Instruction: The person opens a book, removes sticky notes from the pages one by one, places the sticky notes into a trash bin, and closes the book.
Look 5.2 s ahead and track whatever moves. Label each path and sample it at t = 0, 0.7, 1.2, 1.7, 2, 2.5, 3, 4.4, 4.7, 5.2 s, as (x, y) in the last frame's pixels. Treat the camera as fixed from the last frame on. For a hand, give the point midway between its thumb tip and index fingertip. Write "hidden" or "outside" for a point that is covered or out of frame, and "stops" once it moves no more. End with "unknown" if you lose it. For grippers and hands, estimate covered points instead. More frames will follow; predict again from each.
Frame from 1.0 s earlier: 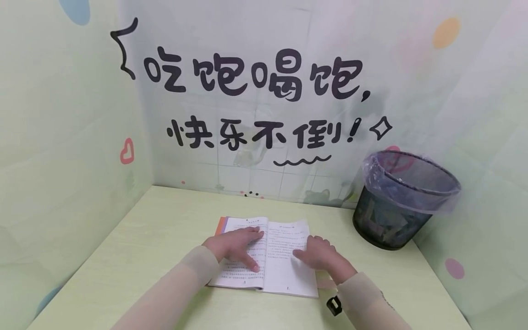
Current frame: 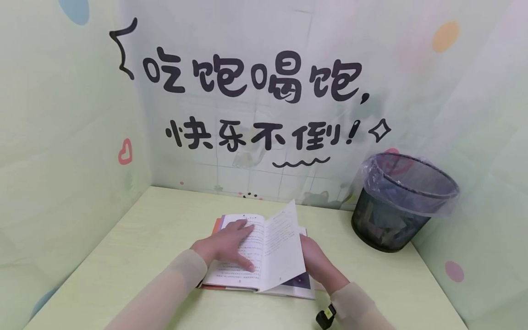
blue square sticky note: hidden (284, 254) (284, 254) (284, 254) (284, 254) (284, 254) (282, 258) (283, 257) (285, 255) (322, 207)
left hand: (248, 247) (217, 244) (219, 235) (251, 248) stops

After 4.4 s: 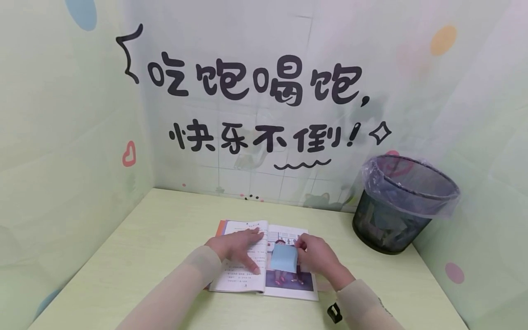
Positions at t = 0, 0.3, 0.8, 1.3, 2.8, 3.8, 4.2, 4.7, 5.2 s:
blue square sticky note: (285, 258) (287, 255) (323, 208) (393, 165) hidden hidden hidden hidden hidden
pink sticky note strip: (323, 270) (323, 270) (323, 270) (323, 270) (323, 270) (321, 270) (324, 269) (352, 219) (388, 178)
right hand: (290, 250) (293, 246) (330, 207) (401, 169) (325, 232) (322, 273) (325, 269) (344, 224) (389, 183)

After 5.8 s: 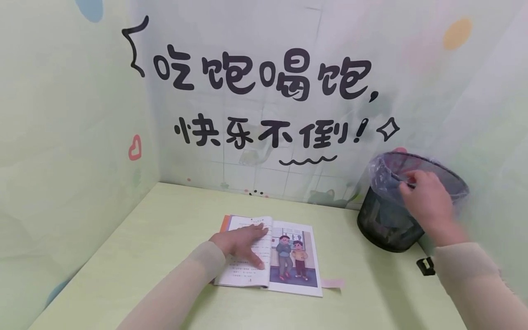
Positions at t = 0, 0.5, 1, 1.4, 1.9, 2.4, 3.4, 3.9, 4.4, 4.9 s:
right hand: (396, 180) (342, 214) (307, 252) (301, 249) (293, 230) (280, 234) (248, 257) (249, 258) (252, 259) (295, 248)

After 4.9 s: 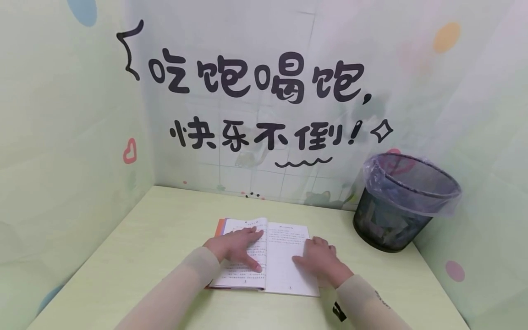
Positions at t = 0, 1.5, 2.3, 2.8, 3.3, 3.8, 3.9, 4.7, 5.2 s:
left hand: (255, 249) (255, 249) (240, 242) (224, 241) (211, 237) (244, 231) (250, 238) (256, 248) (258, 248)
right hand: (292, 250) (287, 225) (279, 232) (257, 245) (251, 254) (249, 255) (249, 256) (251, 258) (279, 240)

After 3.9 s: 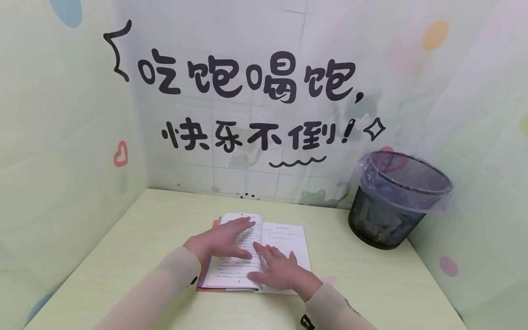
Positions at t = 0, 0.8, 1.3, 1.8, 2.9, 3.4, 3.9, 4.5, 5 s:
left hand: (245, 239) (251, 249) (253, 249) unknown
right hand: (244, 257) (246, 259) (275, 240) (295, 250) (282, 226) unknown

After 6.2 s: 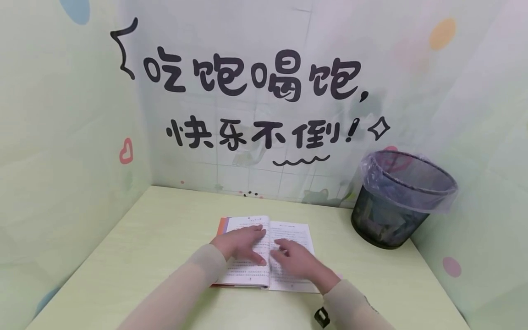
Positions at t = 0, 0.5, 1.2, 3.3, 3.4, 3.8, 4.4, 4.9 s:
right hand: (266, 245) (302, 249) (294, 236) unknown

